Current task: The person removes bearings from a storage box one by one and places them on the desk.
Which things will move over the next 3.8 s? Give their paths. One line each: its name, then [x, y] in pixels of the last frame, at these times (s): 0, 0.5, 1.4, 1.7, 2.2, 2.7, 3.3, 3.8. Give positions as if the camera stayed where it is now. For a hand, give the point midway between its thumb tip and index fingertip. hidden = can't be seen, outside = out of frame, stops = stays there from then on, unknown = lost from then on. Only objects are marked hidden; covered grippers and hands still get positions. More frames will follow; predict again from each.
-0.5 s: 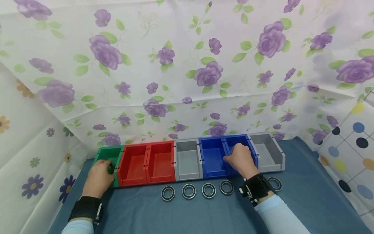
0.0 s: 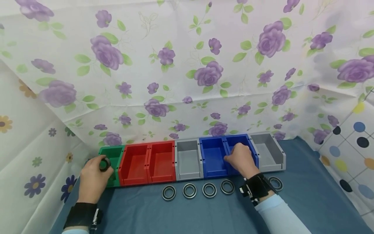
black and silver ball bearing: [104, 164] [107, 161] [123, 171] [130, 177] [138, 186] [142, 193] [143, 197] [144, 196]
left hand: [109, 160] [111, 156] [128, 167] [135, 173] [143, 184] [147, 190] [148, 195] [149, 195]

